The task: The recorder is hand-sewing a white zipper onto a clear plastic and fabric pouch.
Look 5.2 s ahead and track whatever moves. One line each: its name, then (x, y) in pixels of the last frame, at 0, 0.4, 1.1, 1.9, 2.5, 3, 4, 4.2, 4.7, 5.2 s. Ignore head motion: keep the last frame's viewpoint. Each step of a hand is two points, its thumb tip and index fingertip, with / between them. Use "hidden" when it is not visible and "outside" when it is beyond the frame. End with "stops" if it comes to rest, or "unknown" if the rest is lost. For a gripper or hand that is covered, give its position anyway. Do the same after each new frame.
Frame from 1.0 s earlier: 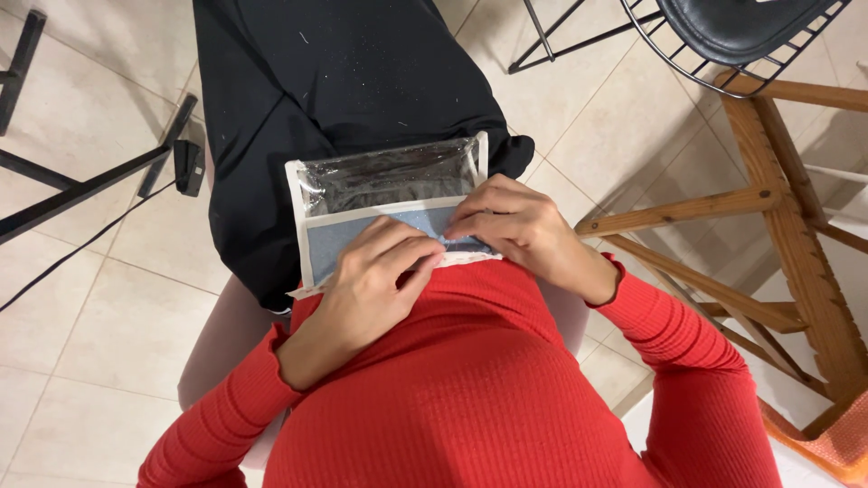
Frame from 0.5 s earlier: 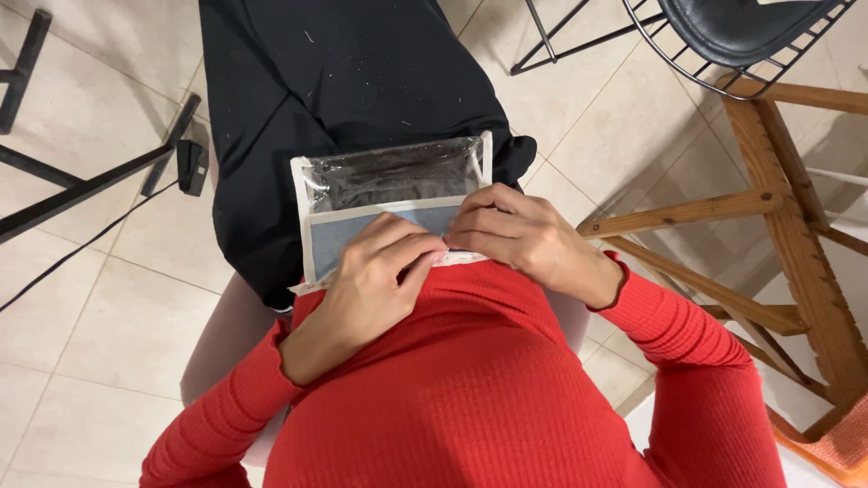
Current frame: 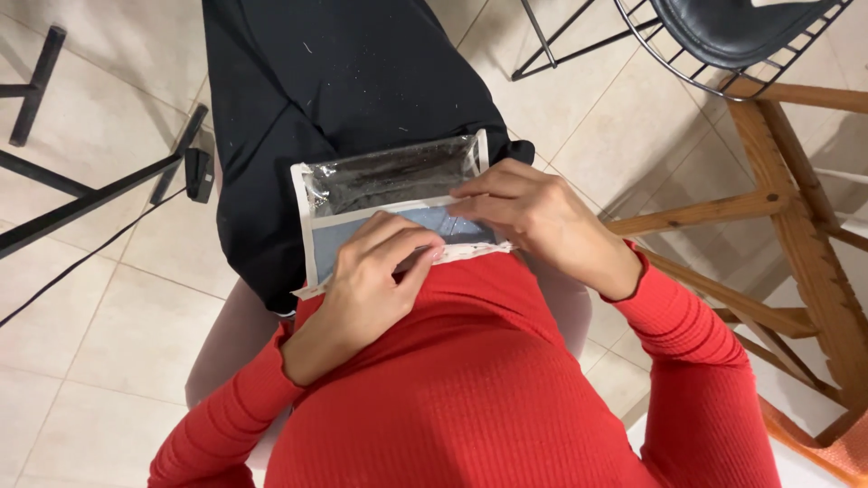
clear plastic and blue fabric pouch with white zipper: (395, 210) (405, 200) (410, 198) (406, 196) stops
left hand: (436, 243)/(441, 247) (452, 227)/(459, 229) (443, 231)/(448, 230) (442, 239)/(445, 244) (446, 242)/(450, 246) (444, 255)/(443, 252) (436, 251)/(440, 251) (433, 250)/(438, 250) stops
right hand: (469, 218)/(458, 218) (476, 213)/(458, 203) (477, 281)/(468, 281) (473, 253)/(479, 254) (476, 255)/(479, 251) (476, 237)/(479, 232) (459, 226)/(443, 231) (460, 223)/(443, 236) (451, 226)/(449, 239) (452, 228)/(449, 243)

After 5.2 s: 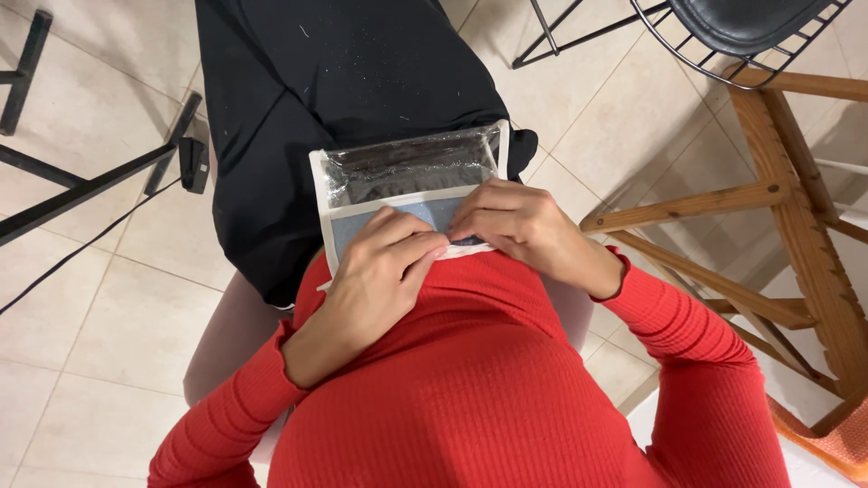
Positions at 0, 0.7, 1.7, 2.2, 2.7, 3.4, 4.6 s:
clear plastic and blue fabric pouch with white zipper: (411, 197) (415, 196) (428, 192) (426, 186) (423, 190) (431, 197) (462, 256)
left hand: (437, 244)/(446, 248) (440, 238)/(446, 245) (443, 236)/(443, 235) (441, 233)/(443, 234) (438, 241)/(439, 240) (446, 251)/(445, 250) (442, 261)/(453, 260)
right hand: (461, 226)/(458, 241) (455, 231)/(448, 226) (464, 256)/(454, 249) (499, 275)/(480, 268) (486, 239)/(476, 247) (466, 248)/(462, 255) (517, 117)/(515, 99)

